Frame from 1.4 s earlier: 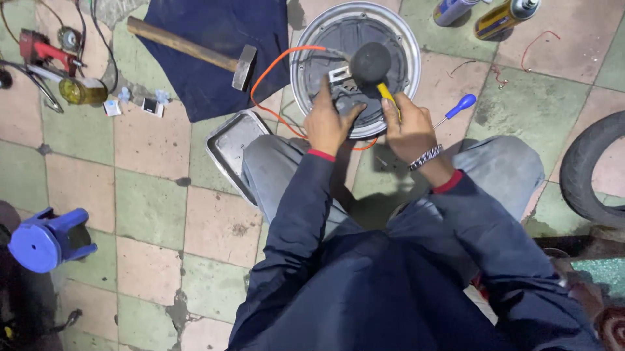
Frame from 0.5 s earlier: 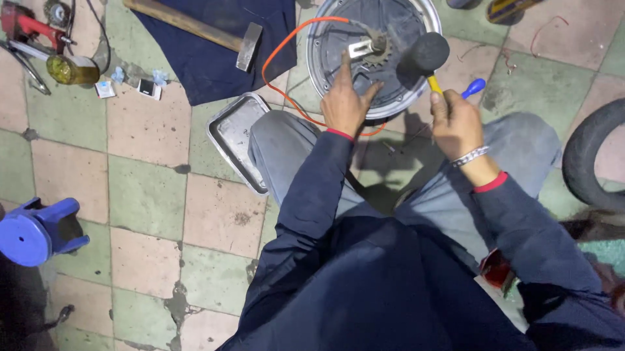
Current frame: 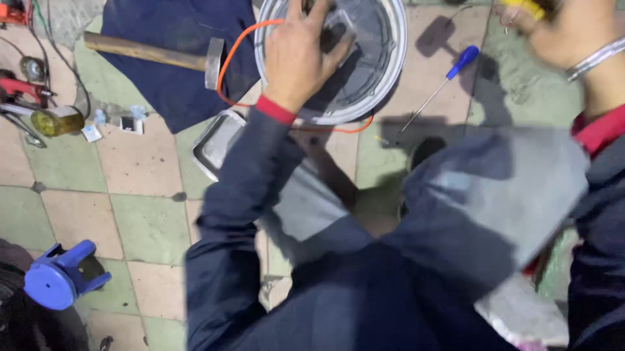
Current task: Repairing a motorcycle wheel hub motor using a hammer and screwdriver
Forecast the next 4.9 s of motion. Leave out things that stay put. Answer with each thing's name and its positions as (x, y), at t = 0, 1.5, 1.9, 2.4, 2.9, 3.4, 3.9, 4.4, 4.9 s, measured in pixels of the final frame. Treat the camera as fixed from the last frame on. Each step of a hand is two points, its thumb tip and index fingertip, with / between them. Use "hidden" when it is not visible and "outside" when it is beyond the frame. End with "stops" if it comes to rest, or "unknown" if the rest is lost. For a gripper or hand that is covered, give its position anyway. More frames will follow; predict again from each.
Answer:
black rubber mallet with yellow handle: (525, 8) (431, 77) stops
wheel hub motor with orange cable: (330, 53) (330, 38) (329, 53) (335, 60) (336, 43) (338, 52) (333, 60) stops
L-shaped metal hex key: hidden (332, 49) (280, 79) (282, 86) (288, 65) (293, 101) (297, 128) (300, 149) (281, 151)
left hand: (352, 43)/(330, 18) (342, 51)/(319, 17) (286, 66)/(266, 54) (288, 65)/(267, 47) (288, 55)/(268, 48) (266, 99)/(261, 98) (281, 148)/(305, 140) (287, 153)/(295, 145) (239, 164)/(237, 161)
right hand: (496, 28)/(507, 20) (367, 76)/(371, 31) (351, 27)/outside (356, 38)/outside (351, 24)/outside (370, 33)/outside (357, 167)/(355, 153) (313, 161)/(311, 156) (282, 168)/(283, 162)

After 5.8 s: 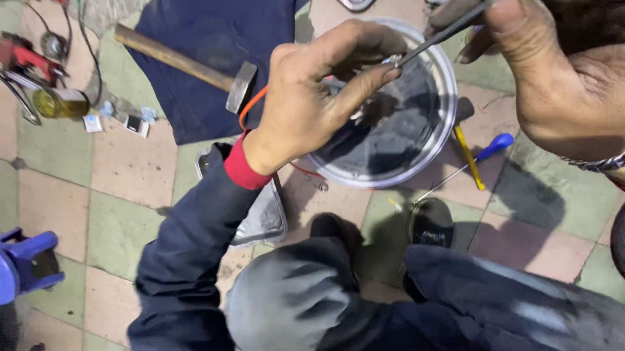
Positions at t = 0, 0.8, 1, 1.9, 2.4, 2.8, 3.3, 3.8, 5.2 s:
L-shaped metal hex key: (444, 34) outside outside (382, 15) (382, 7) outside outside (377, 5) (389, 15)
small metal screw: (393, 61) (405, 15) (388, 29) hidden hidden hidden hidden hidden hidden
left hand: (398, 73)/(394, 46) (408, 25)/(406, 9) (383, 36)/(379, 26) (385, 33)/(379, 25) (385, 33)/(374, 32) (382, 32)/(388, 21) (390, 29)/(382, 28) (367, 32)/(356, 36) (365, 43)/(363, 34)
right hand: outside/(461, 28) outside outside (385, 17)/(393, 13) (384, 8)/outside (379, 16)/(390, 8) outside (367, 34)/(369, 7) (394, 40)/(367, 21)

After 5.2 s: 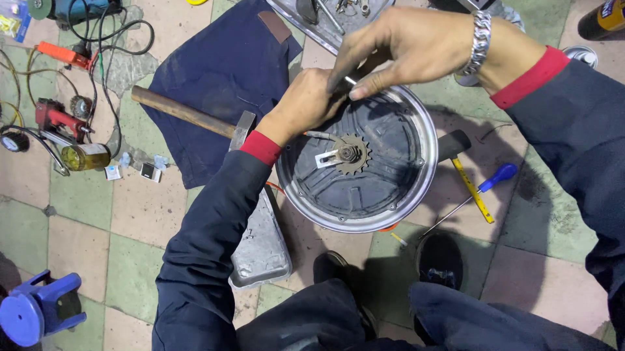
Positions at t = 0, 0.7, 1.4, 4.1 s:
L-shaped metal hex key: (350, 81) (327, 15) (359, 65) (364, 47)
left hand: (344, 94)/(341, 87) (356, 88)/(355, 82) (360, 82)/(355, 83) (363, 76)/(356, 76)
right hand: (357, 103)/(331, 86) (337, 46)/(333, 39) (362, 57)/(354, 41) (359, 55)/(354, 53)

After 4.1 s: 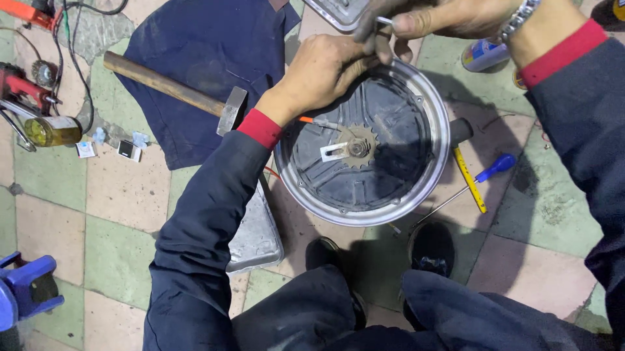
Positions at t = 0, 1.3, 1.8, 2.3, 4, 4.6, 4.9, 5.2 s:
L-shaped metal hex key: (381, 27) hidden hidden (386, 45) hidden (347, 244) (378, 206) (393, 168)
left hand: (375, 60)/(365, 59) (372, 65)/(373, 60) (376, 60)/(368, 64) (381, 64)/(374, 64) (321, 143)/(318, 132) (237, 197)/(235, 193) (231, 193)/(226, 190) (265, 196)/(263, 189)
right hand: (375, 37)/(367, 33) (356, 38)/(388, 27) unknown

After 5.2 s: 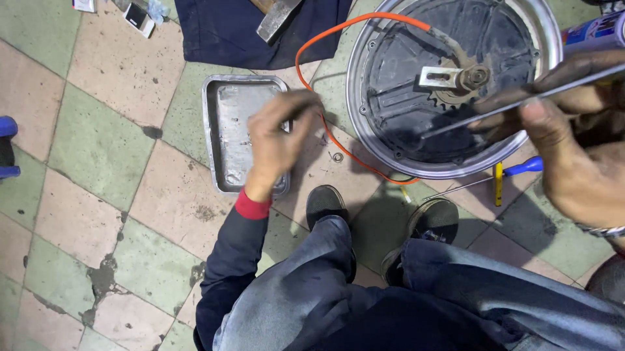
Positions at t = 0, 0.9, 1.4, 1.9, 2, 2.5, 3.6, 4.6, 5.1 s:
black rubber mallet with yellow handle: (498, 181) (498, 181) (498, 181) (498, 181) (498, 181) (498, 181) (498, 181) (608, 154) (444, 161)
L-shaped metal hex key: (522, 101) (450, 171) (434, 199) (424, 229) (423, 232) (404, 229) (305, 114) (301, 97) (315, 95)
small metal screw: hidden (376, 171) (384, 190) hidden hidden hidden (357, 126) (359, 116) hidden
left hand: (315, 109)/(317, 100) (378, 178)/(378, 162) (378, 196)/(386, 181) (386, 209)/(393, 202) (386, 210)/(394, 202) (385, 201)/(389, 194) (352, 137)/(346, 141) (353, 123)/(347, 129) (358, 127)/(355, 126)
right hand: (521, 103)/(514, 90) (430, 170)/(414, 154) (429, 189)/(412, 184) (428, 222)/(401, 210) (427, 225)/(402, 212) (436, 235)/(421, 214) (561, 108)/(567, 91) (601, 182)/(598, 181) (472, 188)/(501, 184)

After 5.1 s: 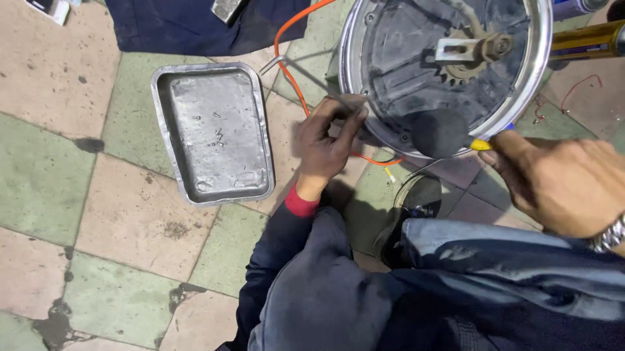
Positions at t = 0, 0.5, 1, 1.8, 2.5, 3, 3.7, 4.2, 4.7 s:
black rubber mallet with yellow handle: (457, 137) (465, 121) (479, 136) (456, 156) (507, 181) (494, 148) stops
L-shaped metal hex key: (308, 80) (313, 75) (302, 101) (300, 118) (302, 96) (439, 110) hidden hidden (491, 58)
left hand: (361, 112)/(357, 110) (361, 114)/(359, 108) (358, 116)/(355, 112) (359, 118)/(358, 114) (358, 111)/(357, 108) (462, 117)/(465, 93) outside outside outside
right hand: (486, 161)/(511, 153) (499, 147)/(512, 140) (510, 161)/(522, 164) (502, 174)/(503, 152) (518, 192)/(520, 189) (548, 116)/(557, 95) outside outside outside

